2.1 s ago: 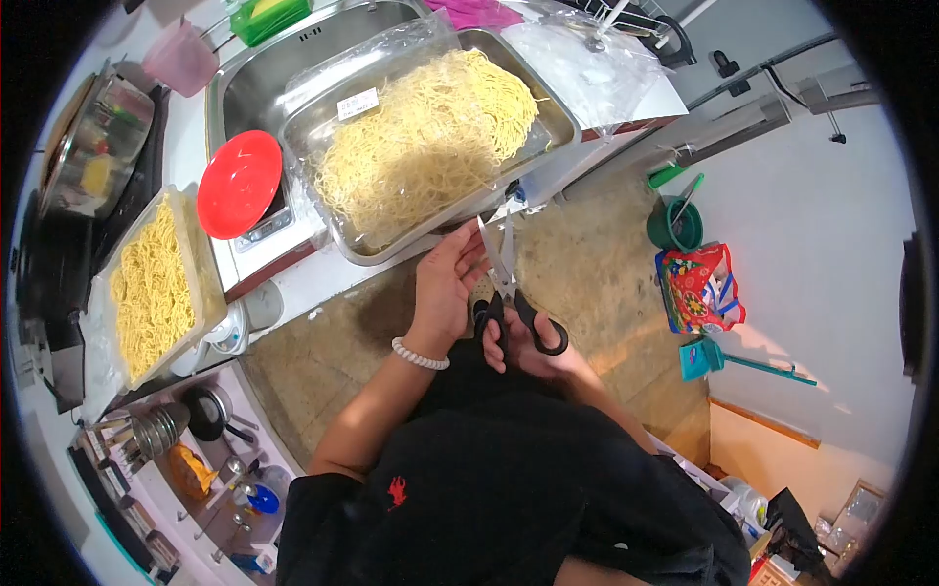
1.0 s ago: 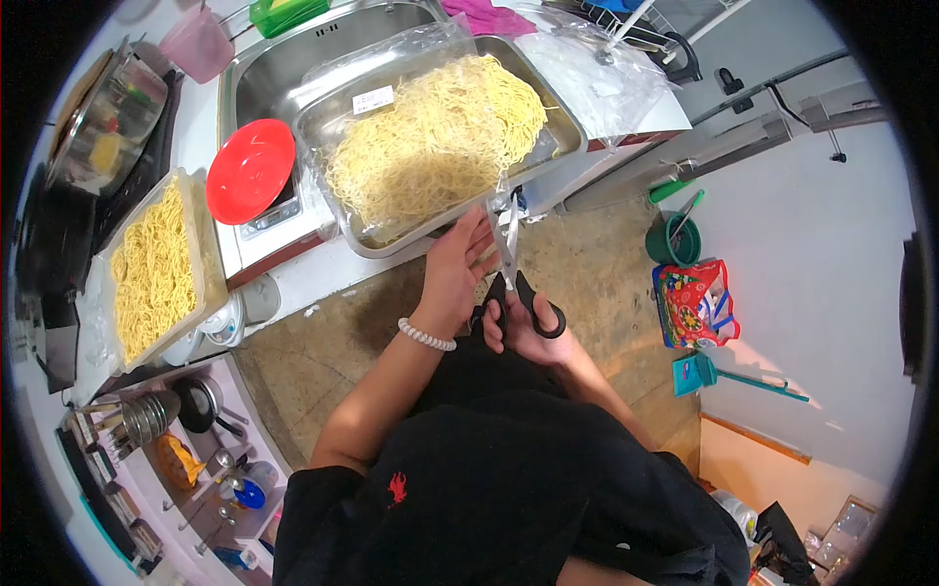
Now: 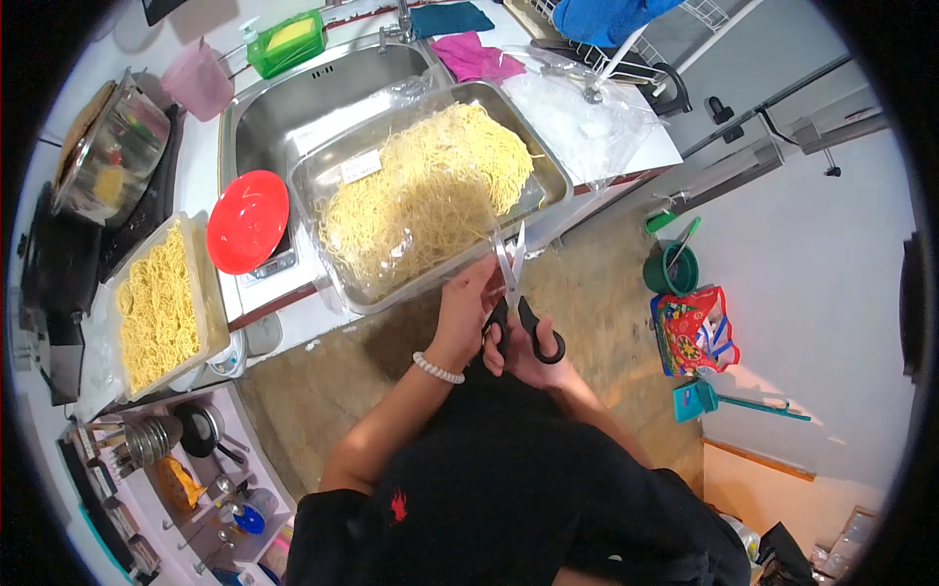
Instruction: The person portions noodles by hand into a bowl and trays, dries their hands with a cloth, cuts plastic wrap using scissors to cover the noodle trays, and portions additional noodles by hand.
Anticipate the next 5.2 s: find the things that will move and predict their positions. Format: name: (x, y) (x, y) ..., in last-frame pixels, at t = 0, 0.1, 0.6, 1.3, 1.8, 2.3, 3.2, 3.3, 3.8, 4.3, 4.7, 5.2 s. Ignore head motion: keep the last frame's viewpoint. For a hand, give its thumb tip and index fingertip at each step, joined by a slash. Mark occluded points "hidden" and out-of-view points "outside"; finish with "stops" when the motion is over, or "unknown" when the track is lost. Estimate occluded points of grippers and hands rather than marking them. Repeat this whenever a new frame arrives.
black-handled scissors: (514, 297) (516, 294) (524, 273) (531, 263) (574, 232) (612, 208) (605, 240) (587, 247) (562, 254) (606, 230) (608, 188) (590, 188)
clear plastic sheet with white label: (403, 202) (406, 202) (426, 187) (440, 182) (485, 194) (497, 218) (478, 241) (458, 240) (462, 282) (480, 318) (472, 248) (453, 234)
left hand: (487, 258)/(505, 259) (491, 257)/(511, 260) (504, 264)/(526, 276) (498, 253)/(517, 262) (483, 276)/(494, 277) (492, 312)/(506, 322) (416, 414)/(413, 409) (378, 418)/(395, 396) (530, 168)/(529, 162) (543, 245)/(531, 246) (451, 84)/(433, 96) (329, 202)/(320, 202)
right hand: (560, 317)/(496, 339) (567, 317)/(500, 335) (576, 300)/(504, 324) (575, 287)/(508, 311) (617, 250)/(549, 262) (635, 233)/(574, 239) (644, 272)/(589, 294) (633, 291)/(581, 307) (624, 315)/(538, 317) (649, 258)/(585, 250) (575, 222)/(568, 217) (556, 198)/(558, 198)

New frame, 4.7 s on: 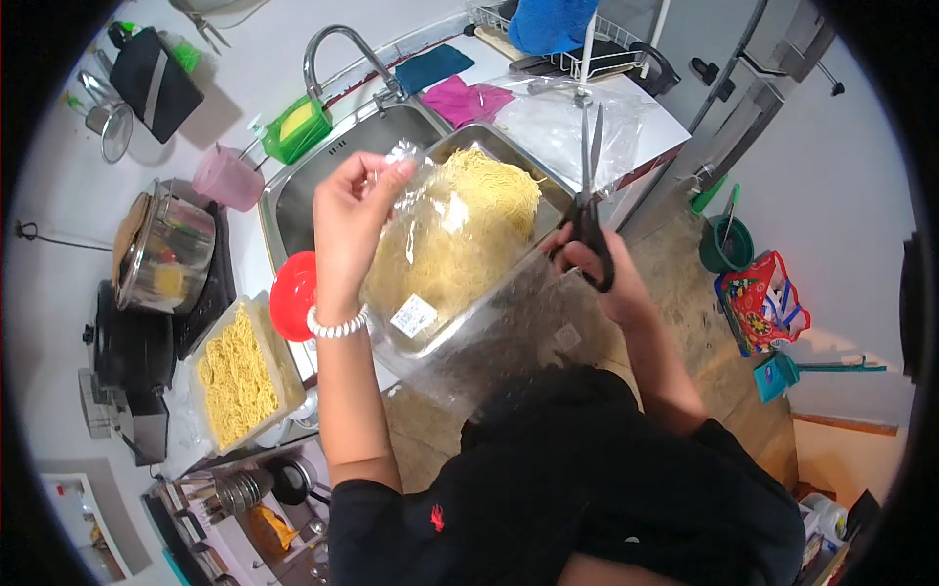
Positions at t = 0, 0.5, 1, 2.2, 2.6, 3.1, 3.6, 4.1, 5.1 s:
black-handled scissors: (585, 202) (584, 201) (603, 226) (548, 266) (569, 375) (542, 389) (542, 356) (538, 341) (534, 331)
clear plastic sheet with white label: (469, 293) (472, 277) (452, 271) (441, 311) (438, 302) (444, 296) (445, 289) (446, 279) (447, 275)
left hand: (408, 164)/(402, 176) (353, 278)/(348, 278) (457, 351)/(459, 334) (487, 394)/(502, 384) (481, 339)/(496, 326) (502, 331)/(516, 321) (506, 326)/(516, 327) (512, 316)/(527, 319) (483, 315)/(499, 299)
right hand: (559, 245)/(558, 240) (554, 221)/(558, 219) (564, 224)/(578, 226) (507, 296)/(522, 298) (594, 409)/(559, 408) (577, 420)/(536, 426) (581, 376)/(528, 398) (579, 364)/(526, 381) (573, 353)/(527, 369)

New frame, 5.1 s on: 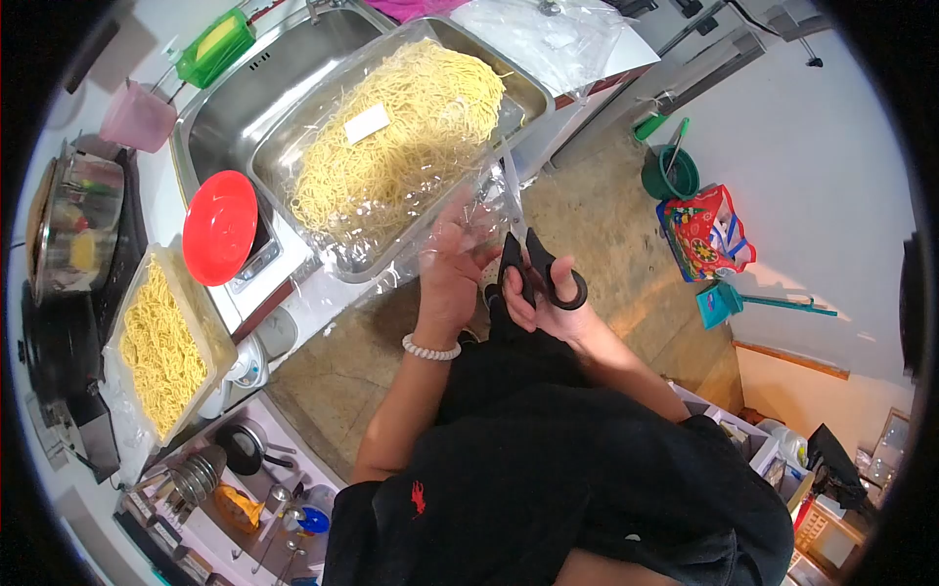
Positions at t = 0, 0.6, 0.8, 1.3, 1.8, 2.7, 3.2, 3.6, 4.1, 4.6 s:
black-handled scissors: (521, 231) (528, 210) (539, 191) (573, 157) (536, 223) (597, 203) (591, 185) (594, 173) (592, 158) (658, 96)
clear plastic sheet with white label: (403, 168) (430, 166) (446, 163) (474, 181) (411, 240) (544, 210) (531, 165) (544, 154) (547, 149) (547, 198)
left hand: (454, 215)/(470, 197) (472, 236)/(468, 207) (473, 242)/(467, 213) (514, 341)/(525, 312) (455, 124)/(479, 2) (578, 154)/(573, 136) (548, 93)/(541, 53) (557, 73)/(543, 63) (590, 131)/(564, 107) (568, 186)/(559, 170)
right hand: (576, 256)/(510, 280) (605, 237)/(512, 268) (607, 216)/(518, 250) (633, 192)/(554, 220) (633, 291)/(558, 298) (711, 276)/(608, 278) (691, 241)/(617, 258) (714, 228)/(623, 251) (726, 220)/(621, 238) (751, 152)/(661, 151)

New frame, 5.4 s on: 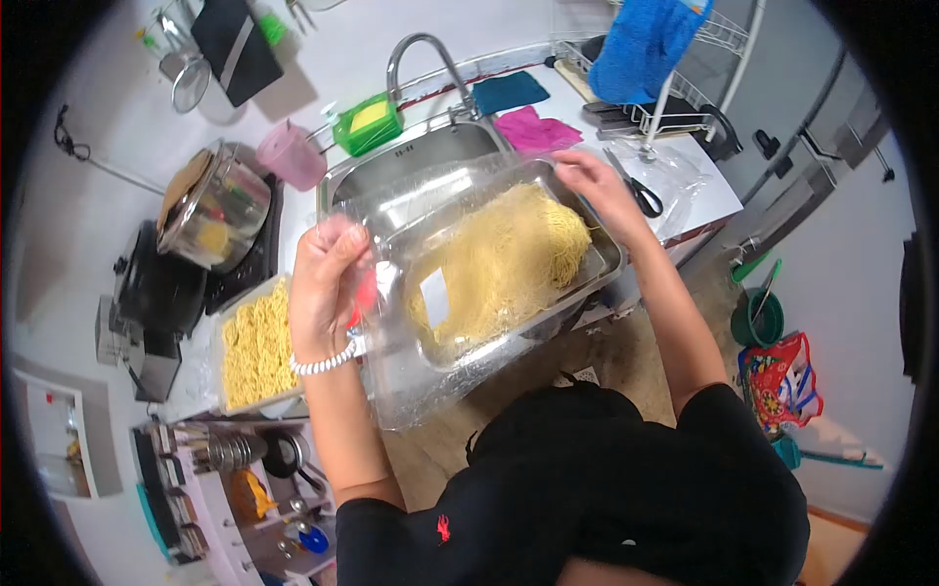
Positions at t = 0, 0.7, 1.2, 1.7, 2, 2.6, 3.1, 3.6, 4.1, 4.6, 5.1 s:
clear plastic sheet with white label: (462, 286) (473, 309) (504, 295) (466, 281) (443, 305) (422, 331) (290, 353) (272, 336) stops
left hand: (356, 229)/(355, 243) (486, 261)/(448, 227) (405, 255)/(368, 215) (278, 343)/(260, 329) (267, 349)/(274, 338) (243, 394)/(274, 420) (183, 393)/(192, 400) (191, 336)/(193, 338) (194, 449)/(197, 450) (351, 572)/(351, 569) outside
right hand: (555, 174)/(556, 159) (483, 211)/(496, 228) (610, 141)/(594, 201) (640, 121)/(657, 150) (606, 138)/(601, 141) (595, 122)/(597, 126) (433, 179)/(442, 196) (373, 241)/(375, 234) (225, 426)/(213, 418) (244, 516)/(234, 514) outside

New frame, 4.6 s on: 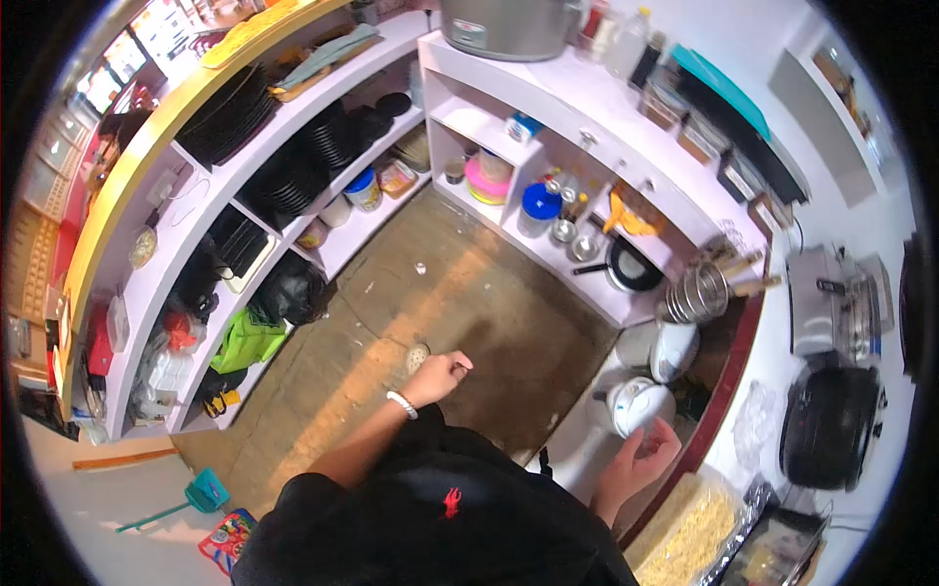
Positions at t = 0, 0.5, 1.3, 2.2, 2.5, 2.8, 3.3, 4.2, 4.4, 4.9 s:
clear plastic sheet with white label: (701, 527) (701, 527) (701, 527) (701, 527) (701, 527) (701, 527) (651, 556) (643, 567) (643, 567) (628, 582)
grey-green cloth: (326, 59) (326, 59) (347, 34) (527, 307) (549, 544) (768, 559) (714, 577) (761, 412) (717, 435) (742, 496)
left hand: (465, 373)/(468, 367) (349, 137)/(353, 135) (320, 35)/(317, 35) (476, 283)/(497, 306) (527, 531)/(540, 560) (775, 565)/(787, 560) (702, 585)/outside (762, 430)/(789, 438) (744, 445)/(744, 450) (761, 534)/(770, 509)
right hand: (642, 435)/(659, 425) (463, 208)/(468, 196) (520, 111)/(522, 105) (527, 368)/(546, 294) outside/(557, 538) outside outside outside outside outside

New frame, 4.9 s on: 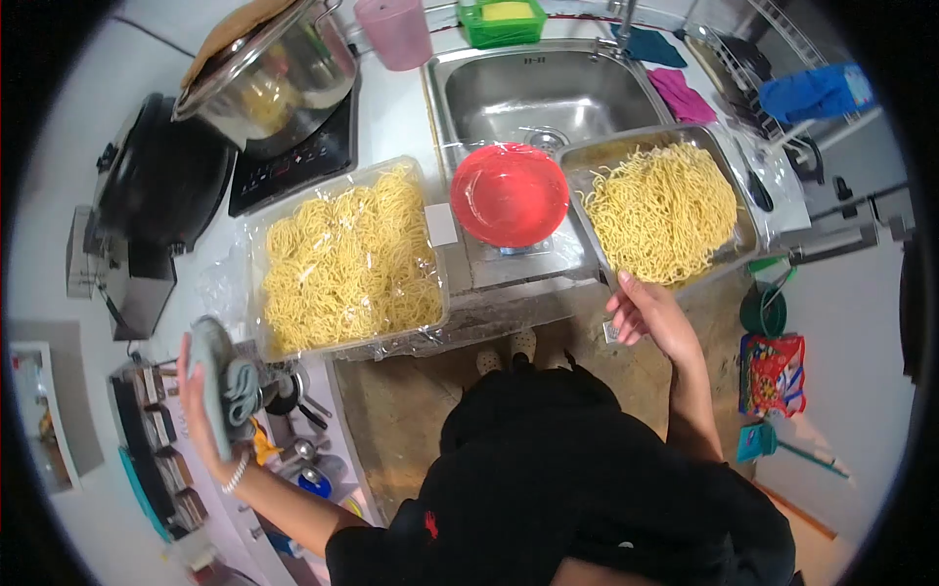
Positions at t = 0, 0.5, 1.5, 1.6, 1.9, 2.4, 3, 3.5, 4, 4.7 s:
clear plastic sheet with white label: (418, 256) (423, 267) (421, 230) (413, 224) (397, 203) (461, 259) (457, 259) (444, 257) (466, 247) (492, 257)
grey-green cloth: (223, 384) (429, 244) (540, 221) (514, 186) (543, 208) (400, 205) (286, 215) (340, 270) (341, 257) (392, 190)
left hand: (194, 365)/(190, 339) (454, 261)/(394, 165) (521, 205)/(527, 154) (492, 173)/(480, 117) (551, 200)/(531, 153) (391, 187)/(390, 156) (262, 194)/(256, 162) (321, 254)/(315, 229) (323, 235)/(318, 202) (380, 164)/(382, 144)
right hand: (627, 272)/(612, 313) (613, 287)/(564, 234) (552, 156)/(500, 133) (544, 175)/(481, 152) (555, 166)/(515, 143) (620, 245)/(549, 157) (632, 240)/(564, 173) (622, 243)/(558, 187) (655, 225)/(596, 213) (659, 237)/(603, 239)

